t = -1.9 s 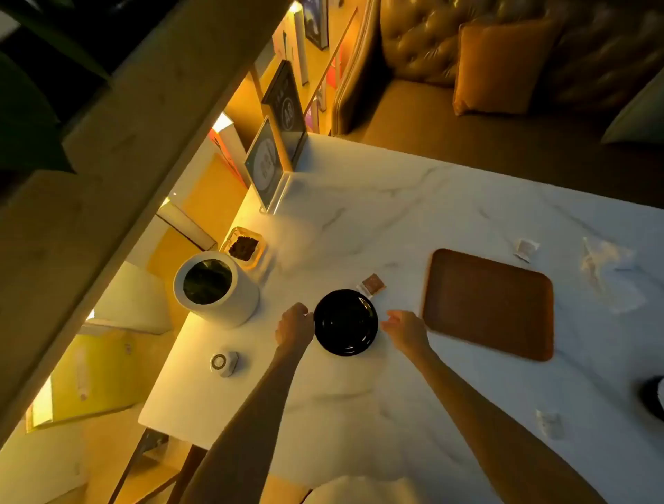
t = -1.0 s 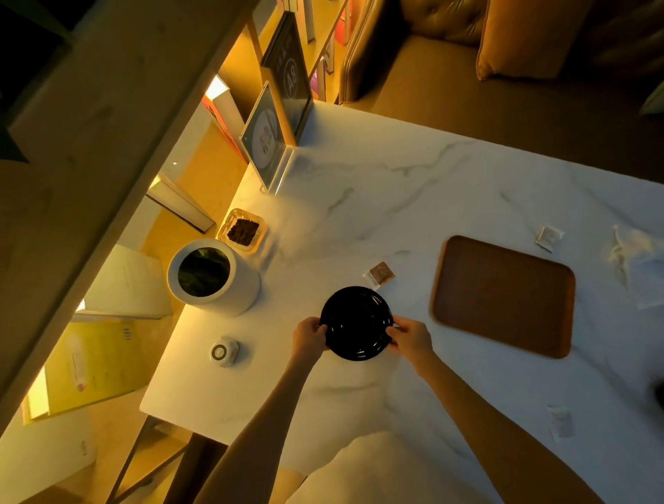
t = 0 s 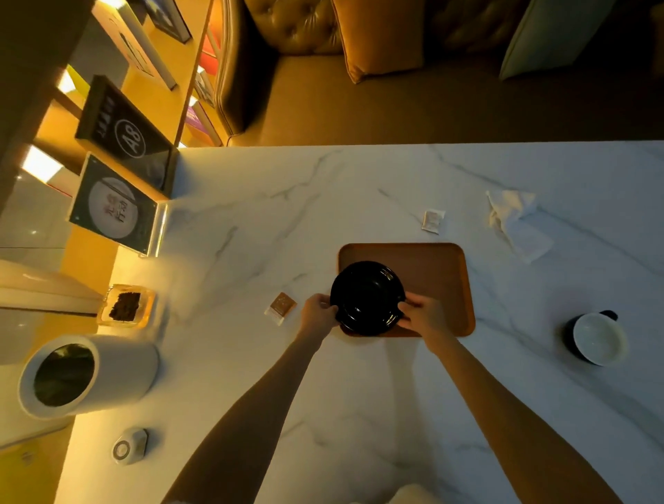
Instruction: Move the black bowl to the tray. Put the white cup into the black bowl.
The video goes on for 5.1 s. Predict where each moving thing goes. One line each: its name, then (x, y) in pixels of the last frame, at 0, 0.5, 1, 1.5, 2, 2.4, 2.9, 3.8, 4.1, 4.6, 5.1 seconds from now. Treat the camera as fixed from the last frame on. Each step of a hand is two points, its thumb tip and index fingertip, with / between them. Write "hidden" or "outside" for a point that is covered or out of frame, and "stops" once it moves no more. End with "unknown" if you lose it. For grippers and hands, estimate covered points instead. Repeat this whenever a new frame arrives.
black bowl: (367, 298) (376, 287) (371, 289) stops
left hand: (334, 311)/(334, 305) (346, 297)/(343, 290) (340, 298)/(338, 292) (340, 297)/(337, 291) (340, 298)/(337, 291) (341, 291)/(330, 291) (353, 332)/(340, 303) (406, 394)/(388, 347) (461, 382)/(443, 333) (580, 349)/(553, 309) (590, 331)/(567, 309)
right hand: (397, 310)/(397, 295) (408, 296)/(410, 285) (401, 294)/(403, 284) (401, 292)/(402, 283) (403, 292)/(404, 283) (405, 287)/(411, 278) (414, 342)/(428, 310) (489, 436)/(517, 394) (549, 429)/(574, 388) outside (640, 350)/(630, 336)

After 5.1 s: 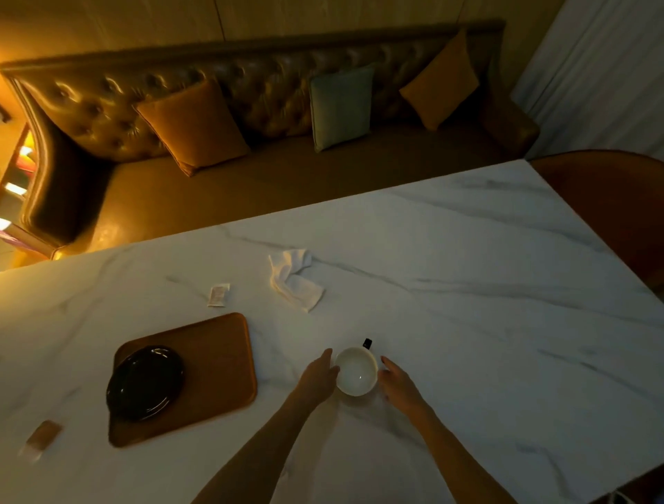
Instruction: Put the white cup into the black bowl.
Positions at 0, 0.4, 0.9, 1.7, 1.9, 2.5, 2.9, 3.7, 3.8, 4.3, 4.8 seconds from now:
white cup with black handle: (356, 371) (355, 372) (350, 374) (258, 439) (226, 463) (120, 491) (83, 486) (130, 393) (134, 389) (142, 384) (136, 386)
left hand: (336, 366)/(327, 349) (336, 374)/(341, 359) (333, 383)/(332, 366) (243, 468)/(232, 445) (211, 495)/(200, 472) outside/(89, 498) outside/(46, 495) (116, 415)/(110, 395) (119, 412)/(114, 392) (126, 406)/(122, 389) (117, 407)/(122, 384)
right hand: (381, 371)/(383, 358) (371, 375)/(368, 357) (369, 373)/(366, 357) (282, 436)/(271, 415) (249, 460)/(238, 438) (139, 494)/(142, 462) (99, 502)/(107, 459) (139, 398)/(148, 376) (142, 393)/(152, 373) (153, 385)/(163, 368) (147, 382)/(159, 367)

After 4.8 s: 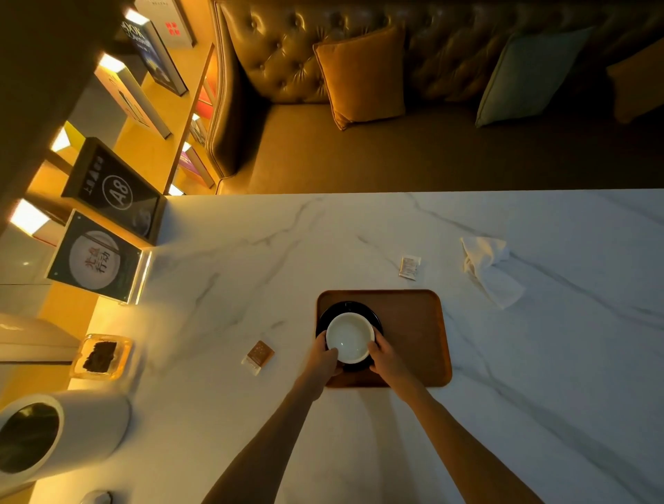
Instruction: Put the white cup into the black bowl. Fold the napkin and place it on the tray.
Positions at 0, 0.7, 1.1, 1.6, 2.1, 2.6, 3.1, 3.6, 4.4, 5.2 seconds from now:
white cloth napkin: (491, 270) (491, 270) (491, 270) (491, 270) (491, 270) (491, 270) (491, 270) (491, 270) (490, 260) (540, 276)
left hand: (336, 352)/(334, 332) (337, 351)/(332, 331) (337, 351)/(332, 329) (338, 349)/(327, 328) (330, 347)/(322, 334) (421, 317)/(405, 282) (535, 296)/(509, 250) (537, 296)/(515, 260) (482, 285)/(491, 275) (547, 250)/(527, 252)
right hand: (368, 339)/(368, 325) (369, 338)/(368, 326) (371, 338)/(369, 326) (371, 338)/(370, 328) (394, 337)/(393, 327) (489, 337)/(502, 304) (594, 319)/(612, 267) (597, 317)/(604, 281) (504, 295)/(504, 294) (597, 241)/(591, 241)

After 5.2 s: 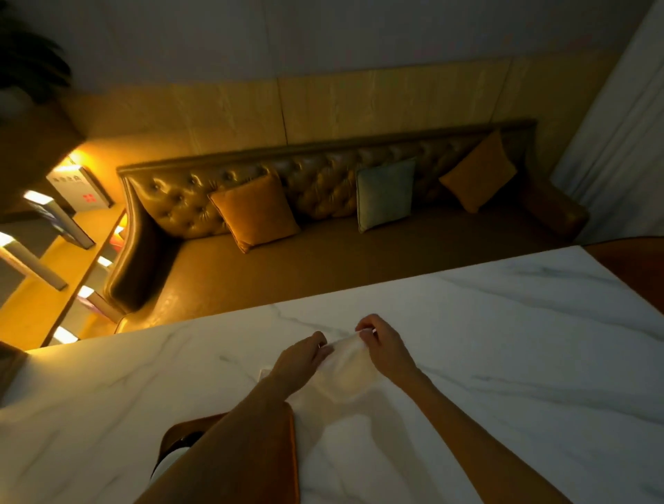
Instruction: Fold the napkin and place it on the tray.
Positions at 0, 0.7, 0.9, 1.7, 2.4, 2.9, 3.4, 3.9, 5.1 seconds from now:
white cloth napkin: (343, 369) (293, 246) (258, 235) (386, 252) (445, 404) (314, 432) (314, 292) (333, 360) (358, 217)
left hand: (330, 344)/(322, 349) (31, 52)/(110, 86) outside unknown
right hand: (362, 330)/(357, 331) (493, 83)/(446, 76) (541, 53)/outside unknown

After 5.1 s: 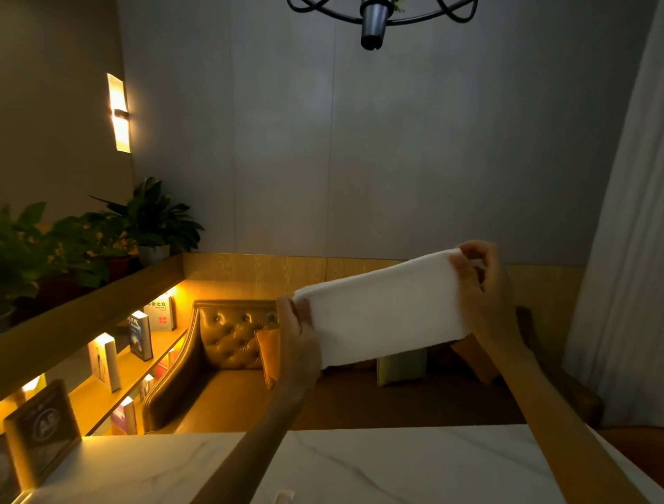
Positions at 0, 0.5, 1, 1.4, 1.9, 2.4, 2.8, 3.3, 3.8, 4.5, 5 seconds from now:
white cloth napkin: (384, 310) (394, 310) (388, 318) (390, 317) (353, 380) (404, 369) (427, 379) (397, 373) (380, 376) (355, 406) (364, 375)
left hand: (306, 299)/(305, 296) (324, 294)/(330, 291) (325, 317)/(322, 307) (320, 312)/(323, 310) (383, 307)/(380, 307) (364, 339)/(363, 326) (369, 325)/(375, 324) (355, 301)/(345, 279) (367, 301)/(371, 302) (327, 356)/(332, 364) (343, 344)/(343, 326)
right hand: (454, 257)/(460, 247) (470, 261)/(480, 254) (452, 268)/(457, 259) (450, 260)/(456, 251) (376, 311)/(369, 301) (403, 296)/(401, 287) (424, 296)/(419, 288) (405, 301)/(401, 292) (412, 306)/(402, 290) (376, 373)/(364, 371) (389, 358)/(390, 332)

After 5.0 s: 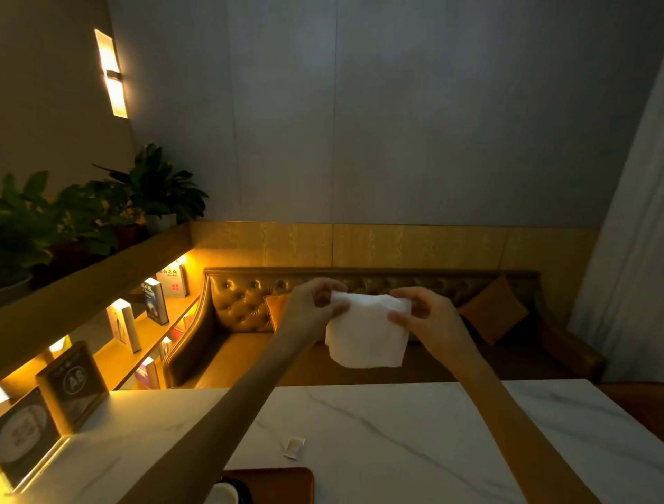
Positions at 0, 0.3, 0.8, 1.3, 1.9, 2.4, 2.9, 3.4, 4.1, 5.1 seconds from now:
white cloth napkin: (367, 330) (368, 302) (392, 303) (390, 323) (383, 309) (392, 285) (385, 295) (333, 353) (288, 490) outside
left hand: (346, 301)/(345, 284) (343, 265)/(343, 257) (371, 311)/(374, 299) (373, 313)/(378, 309) (358, 309)/(362, 295) (343, 276)/(361, 277) (353, 284)/(362, 275) (310, 355)/(304, 336) (262, 488)/(266, 490) outside
right hand: (392, 314)/(394, 289) (392, 281)/(399, 270) (418, 263)/(416, 261) (413, 309)/(400, 300) (410, 312)/(397, 298) (425, 278)/(415, 270) (418, 290)/(408, 291) (362, 351)/(354, 340) (307, 485)/(312, 486) outside

